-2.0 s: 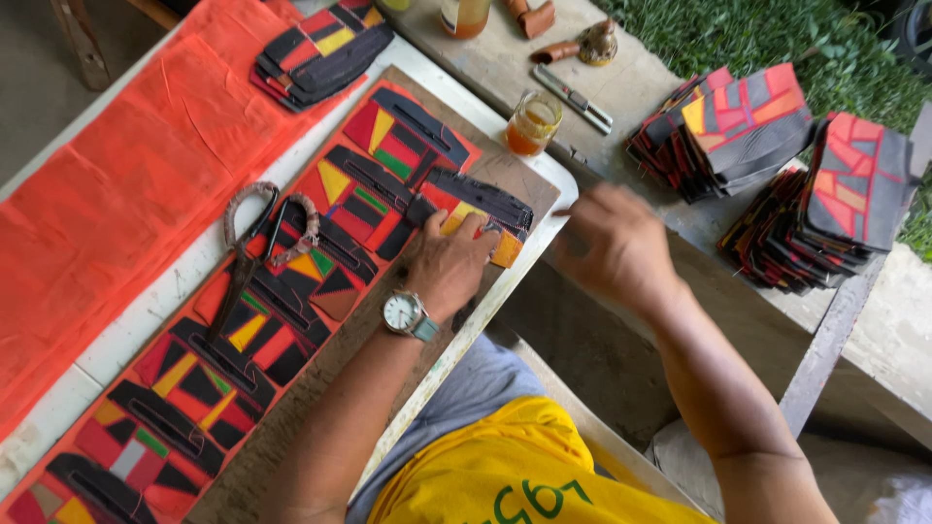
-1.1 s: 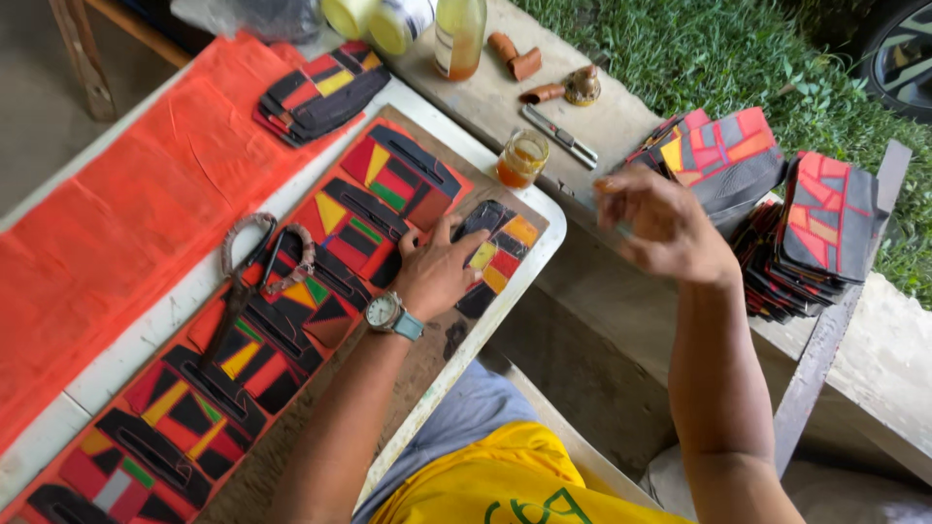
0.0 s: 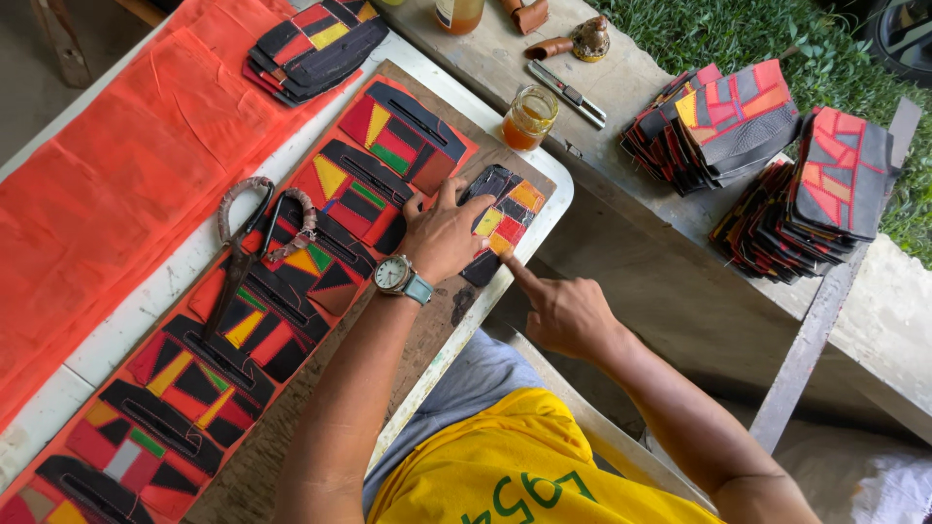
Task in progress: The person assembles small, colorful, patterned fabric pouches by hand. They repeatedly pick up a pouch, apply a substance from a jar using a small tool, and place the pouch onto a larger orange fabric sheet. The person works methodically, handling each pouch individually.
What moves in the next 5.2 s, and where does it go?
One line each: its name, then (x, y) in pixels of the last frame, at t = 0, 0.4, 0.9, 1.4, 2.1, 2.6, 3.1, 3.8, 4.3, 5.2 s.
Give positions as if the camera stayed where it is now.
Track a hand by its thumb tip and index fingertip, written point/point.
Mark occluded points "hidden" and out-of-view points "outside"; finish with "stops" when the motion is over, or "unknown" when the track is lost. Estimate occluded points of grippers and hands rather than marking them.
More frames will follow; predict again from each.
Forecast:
patchwork pouch panel: (499, 223) (496, 227) (493, 214) (495, 221) (491, 220) (458, 198) (460, 203) (462, 197) (455, 218) (343, 270)
left hand: (486, 245)/(488, 199) (484, 246)/(488, 201) (481, 238)/(482, 190) (483, 244)/(487, 198) (488, 207)/(469, 167) (446, 203)/(424, 196) (446, 211)/(426, 202) (449, 208)/(425, 196) (430, 228)/(411, 211) (357, 414)/(294, 387)
right hand: (537, 316)/(511, 258) (547, 186)/(547, 167) (566, 166)/(562, 79) (525, 352)/(493, 257) (552, 127)/(525, 95) (577, 162)/(541, 133) (539, 278)/(508, 225) (525, 291)/(490, 240) (488, 261)/(519, 197) (401, 344)/(407, 255)

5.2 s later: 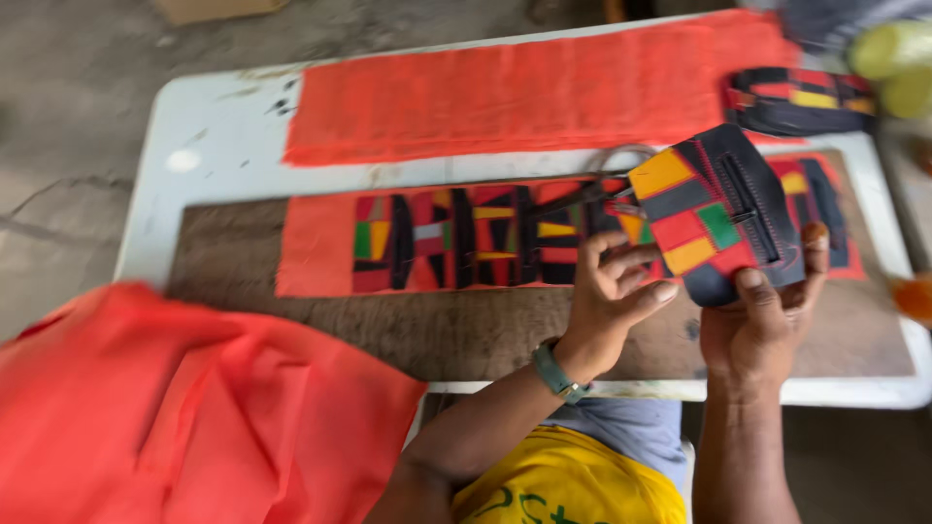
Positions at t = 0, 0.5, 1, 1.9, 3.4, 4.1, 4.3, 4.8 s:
patchwork pouch panel: (717, 214) (337, 186) (315, 219) stops
left hand: (660, 291)/(628, 242) (326, 199)/(296, 170) (307, 225)/(289, 210) (275, 243)/(248, 214) (333, 131)/(363, 137) (241, 149)/(275, 145) (237, 167)/(274, 160) (231, 216)/(252, 207)
right hand: (743, 281)/(806, 237) (545, 245)/(598, 186) (530, 242)/(570, 184) (533, 244)/(573, 190) (432, 254)/(432, 193) (438, 253)/(438, 191) stops

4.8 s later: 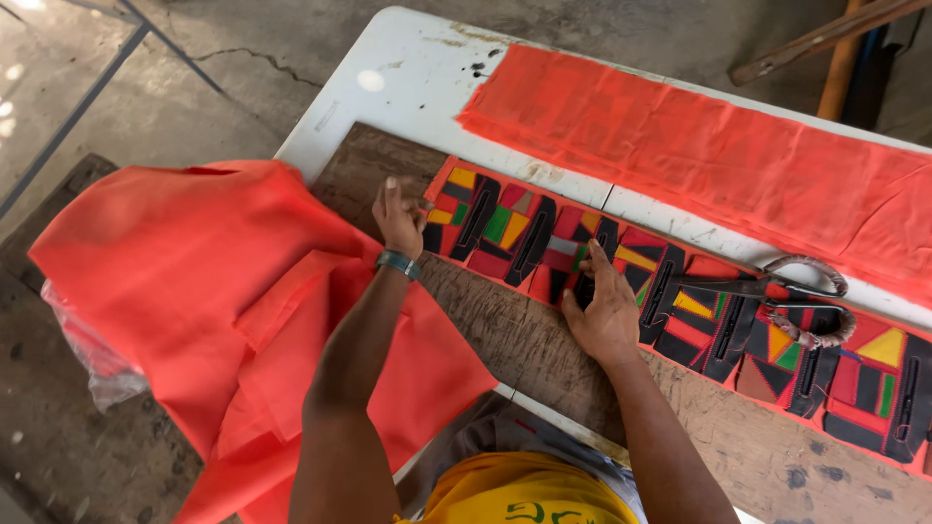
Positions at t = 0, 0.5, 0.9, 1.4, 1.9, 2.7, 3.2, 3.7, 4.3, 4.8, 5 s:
scissors with wrapped handles: (766, 291) (766, 291) (766, 291) (766, 291) (766, 291) (766, 291) (760, 296) (743, 387) (748, 439) stops
left hand: (385, 177)/(401, 173) (448, 205)/(468, 200) (483, 185)/(502, 185) (523, 139)/(533, 149) (442, 115)/(460, 121) (463, 171)/(486, 177) (513, 202)/(488, 163) (515, 187)/(481, 157) (484, 191)/(441, 167) (471, 175)/(459, 169) (477, 179)/(470, 170)
right hand: (567, 294)/(595, 242) (567, 299)/(596, 245) (567, 296)/(597, 243) (569, 292)/(594, 239) (571, 287)/(598, 237) (568, 295)/(593, 242) (737, 307)/(759, 261) (708, 387)/(722, 337) outside outside outside

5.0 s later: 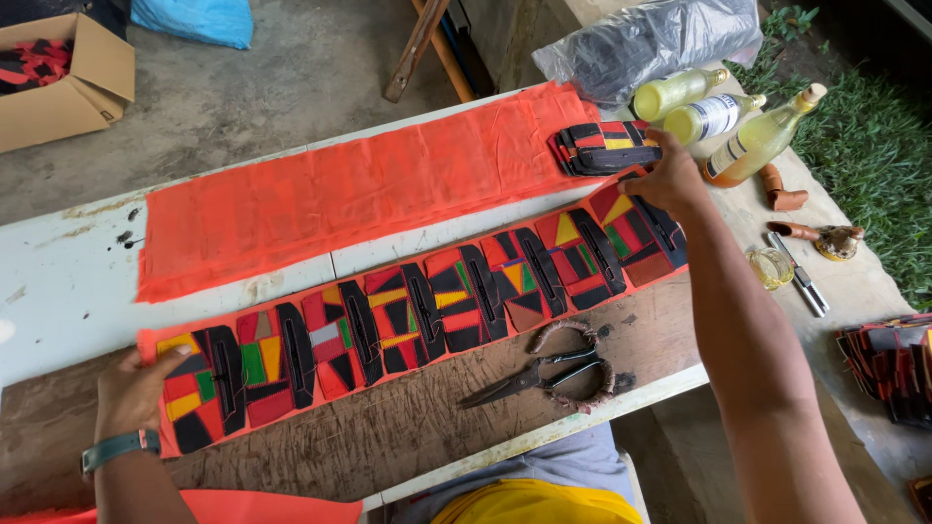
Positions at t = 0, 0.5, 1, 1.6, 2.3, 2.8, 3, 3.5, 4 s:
patchwork pouch panel: (198, 387) (209, 387) (155, 388) hidden hidden hidden hidden hidden hidden
long orange fabric strip with patchwork panels: (430, 309) (436, 304) (398, 284) (315, 88) (364, 180) (366, 172) stops
small stack of patchwork pouch panels: (606, 148) (606, 148) (606, 148) (606, 148) (606, 148) (603, 149) (610, 140) (598, 139) (593, 130)
left hand: (184, 350)/(171, 346) (189, 352)/(176, 337) (121, 350)/(77, 319) outside (276, 254)/(218, 222) (248, 251)/(189, 235) (226, 257)/(179, 242) (221, 330)/(183, 307) (221, 341)/(187, 326)
right hand: (619, 189)/(649, 131) (616, 117)/(644, 29) (630, 50)/(633, 27) (625, 103)/(644, 66) (533, 190)/(551, 122) (621, 144)/(614, 95) (639, 129)/(642, 73) (595, 156)/(601, 93) (596, 144)/(617, 66)

